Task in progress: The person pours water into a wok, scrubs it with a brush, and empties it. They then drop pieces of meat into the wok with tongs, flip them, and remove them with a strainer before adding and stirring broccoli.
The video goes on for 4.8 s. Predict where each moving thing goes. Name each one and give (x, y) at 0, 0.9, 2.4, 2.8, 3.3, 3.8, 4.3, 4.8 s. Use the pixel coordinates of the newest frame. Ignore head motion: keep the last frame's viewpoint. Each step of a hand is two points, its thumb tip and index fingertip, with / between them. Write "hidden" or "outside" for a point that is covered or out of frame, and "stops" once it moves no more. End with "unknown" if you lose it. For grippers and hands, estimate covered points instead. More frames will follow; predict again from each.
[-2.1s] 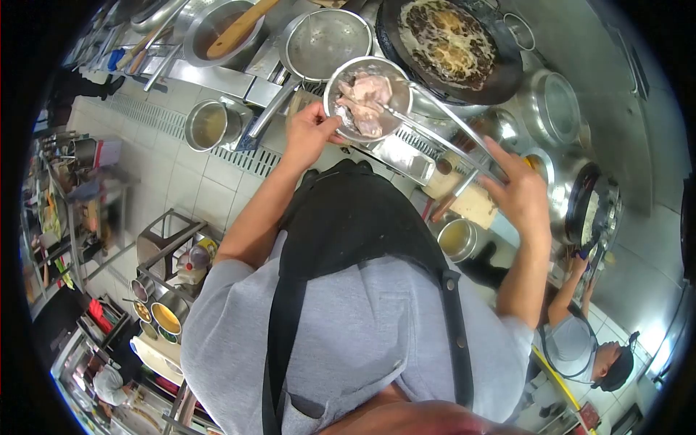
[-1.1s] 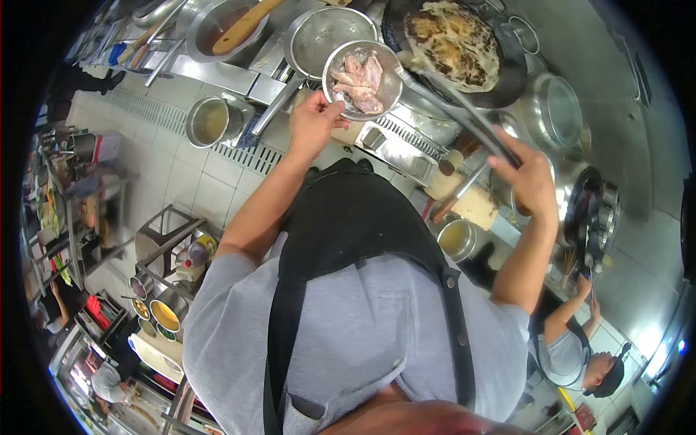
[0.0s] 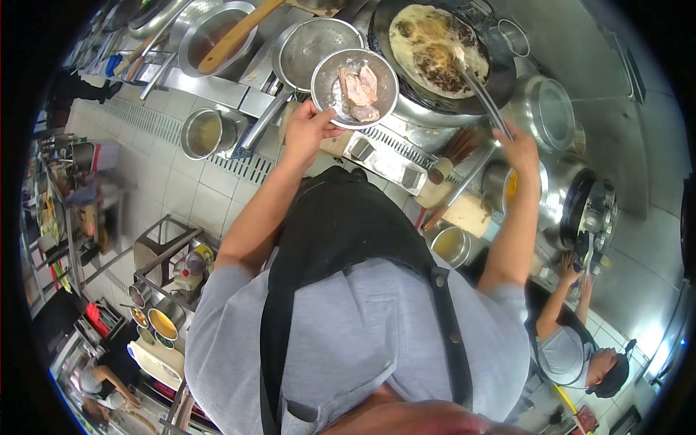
steel mixing bowl: (355, 89) (349, 80) (353, 81) (367, 76) (352, 76) (356, 75) (334, 81) (310, 103)
long metal tongs: (485, 98) (450, 126) (471, 107) (433, 142) (476, 123) (446, 127) (475, 96) (492, 109)
raw chicken piece: (356, 89) (382, 78) hidden hidden hidden hidden hidden hidden
raw chicken drumette: (364, 112) (364, 112) (364, 112) (373, 102) (444, 67) hidden hidden hidden
raw chicken wing piece: (346, 80) (346, 80) (346, 80) (346, 80) (346, 80) (346, 80) (450, 42) hidden
left hand: (332, 109)/(331, 110) (332, 103)/(330, 106) (334, 106)/(333, 106) (346, 102)/(339, 109) (335, 99)/(331, 106) (337, 101)/(332, 109) (316, 106)/(314, 111) (292, 130)/(290, 134)
right hand: (496, 132)/(506, 121) (471, 180)/(480, 156) (477, 159)/(492, 140) (461, 190)/(468, 161) (492, 178)/(501, 157) (463, 172)/(480, 147) (479, 142)/(492, 128) (475, 150)/(497, 144)

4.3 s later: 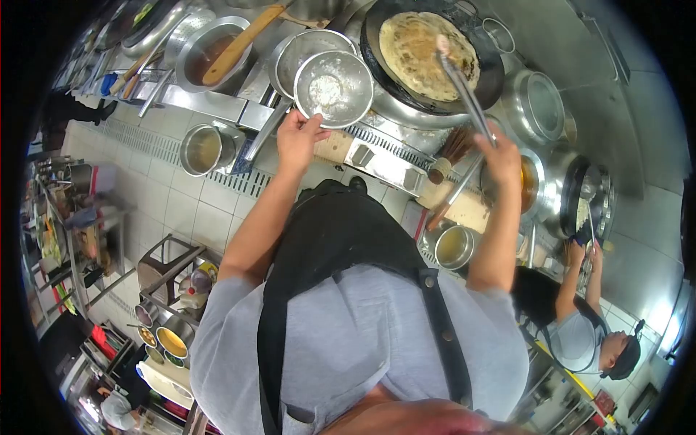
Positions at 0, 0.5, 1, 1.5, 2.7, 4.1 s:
steel mixing bowl: (334, 89) (312, 112) (320, 140) (291, 173) (273, 249) (246, 370)
long metal tongs: (467, 96) (484, 107) (399, 175) (391, 147) stops
left hand: (318, 114)/(316, 119) (296, 139)/(295, 143) (296, 162)/(298, 160) (276, 203)/(274, 206) (271, 279)/(271, 283) (262, 381)/(266, 381)
right hand: (476, 138)/(486, 124) (472, 146)/(492, 140) (384, 202)/(415, 188) (383, 200)/(393, 189) (390, 184)/(387, 184) (336, 239)/(336, 232)

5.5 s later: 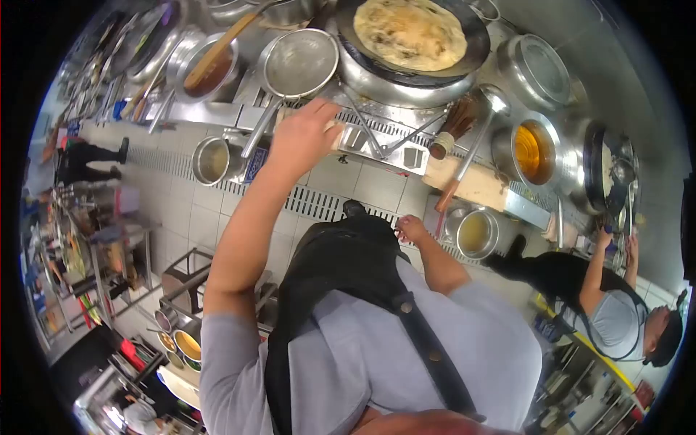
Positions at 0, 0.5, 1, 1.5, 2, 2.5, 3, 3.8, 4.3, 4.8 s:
black frying wok: (412, 34) (417, 36) (428, 37) (421, 40) (421, 34) (422, 31) (417, 30) (406, 27) stops
left hand: (335, 130)/(333, 111) (407, 69)/(406, 63) (412, 66)/(409, 61) (412, 70)/(408, 66) (408, 68)/(406, 62) (407, 67)/(405, 60) (407, 67)/(405, 60) (389, 109)/(392, 93) (192, 203)/(193, 196) (120, 253)/(123, 255)
right hand: (396, 223)/(396, 224) (412, 250)/(409, 250) (400, 236)/(399, 235) (404, 193)/(404, 193) (387, 166)/(388, 164) (382, 168)/(382, 168) (394, 169)/(390, 169) (384, 228)/(382, 237) (349, 235)/(355, 237) (168, 185)/(176, 192)

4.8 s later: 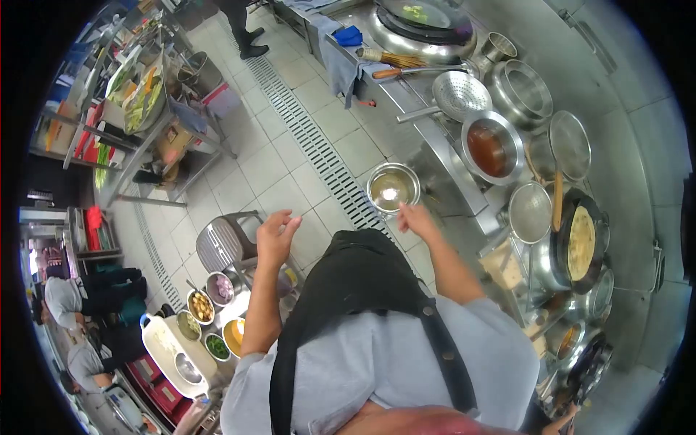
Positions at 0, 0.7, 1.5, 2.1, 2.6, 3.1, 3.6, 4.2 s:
dark stir-fry wok: (419, 13) (419, 13) (419, 13) (419, 13) (419, 13) (416, 6) outside outside
wooden-handled steel ladle: (424, 70) (420, 66) (389, 9) (402, 8) (388, 1) (406, 3) (405, 6) (424, 64)
broccoli florets: (414, 13) (414, 13) (414, 13) outside outside outside (410, 2) (410, 2)
left hand: (298, 219)/(293, 221) (248, 234)/(244, 236) (262, 59)/(263, 61) (272, 46)/(273, 47) outside outside outside (330, 16)/(334, 17)
right hand: (402, 205)/(399, 215) (383, 64)/(397, 70) (371, 17)/(383, 15) (392, 6)/(391, 8) (369, 5)/(381, 6) (377, 3)/(392, 6) (378, 12)/(394, 12) (388, 67)/(408, 68)

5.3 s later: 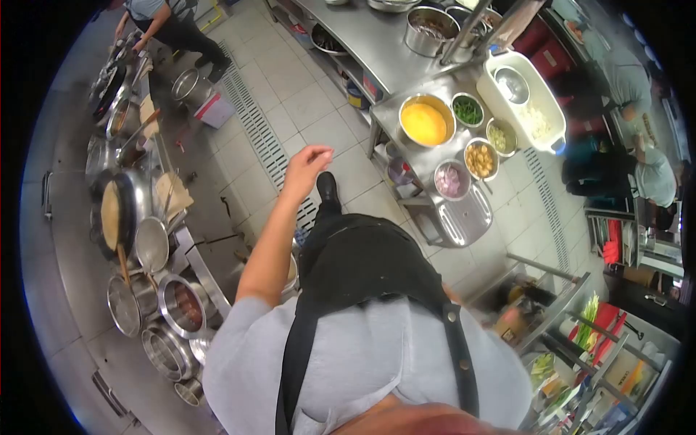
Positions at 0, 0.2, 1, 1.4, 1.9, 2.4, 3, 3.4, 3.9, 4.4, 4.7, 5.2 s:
steel bowl of brown meat: hidden outside outside (376, 54) (466, 127) (476, 140) (463, 105) (401, 50) (367, 38) hidden hidden hidden
small metal spoon: hidden (483, 180) (483, 180) (483, 180) (488, 167) (497, 180) (491, 175) (491, 175) (491, 175) hidden hidden hidden
left hand: (328, 153)/(330, 149) (334, 72)/(338, 74) (330, 18)/(327, 18) (341, 74)/(336, 75) (412, 133)/(410, 133) (424, 144)/(421, 145) (418, 119)/(415, 120) (386, 72)/(385, 75) (278, 147)/(279, 151) (271, 225)/(272, 232) (253, 201)/(257, 206) (180, 209)/(186, 209)
right hand: (429, 287)/(430, 286) (423, 268)/(423, 267) (417, 236)/(421, 237) (480, 178)/(483, 182) (501, 175)/(497, 175) (516, 187)/(511, 185) (515, 172)/(512, 172) (505, 181)/(509, 184) (324, 101)/(327, 94) (252, 108)/(250, 107) (209, 94)/(209, 96) (163, 177)/(172, 179)

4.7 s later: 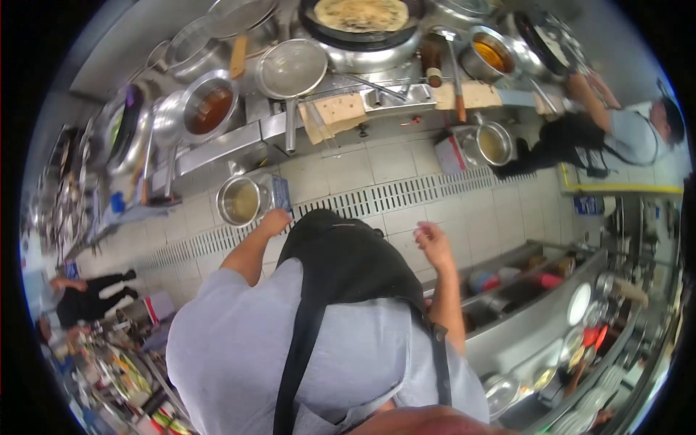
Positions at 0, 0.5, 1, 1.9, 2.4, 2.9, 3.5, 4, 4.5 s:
wire mesh strainer: (293, 67) (293, 67) (335, 6) (366, 2) outside outside (367, 3) outside (368, 5)
left hand: (288, 222)/(285, 221) (289, 151)/(292, 154) (280, 245)/(278, 237) (331, 239)/(327, 231) (296, 204)/(294, 204) (333, 188)/(330, 190) (419, 133)/(412, 127) (403, 151)/(393, 148) (318, 235)/(318, 234)
right hand: (414, 233)/(417, 225) (335, 138)/(334, 143) (410, 72)/(404, 73) (430, 25)/(424, 27) (446, 40)/(442, 34) (448, 31)/(444, 26) (456, 20)/(451, 17) (458, 18)/(455, 17) (425, 29)/(420, 29)

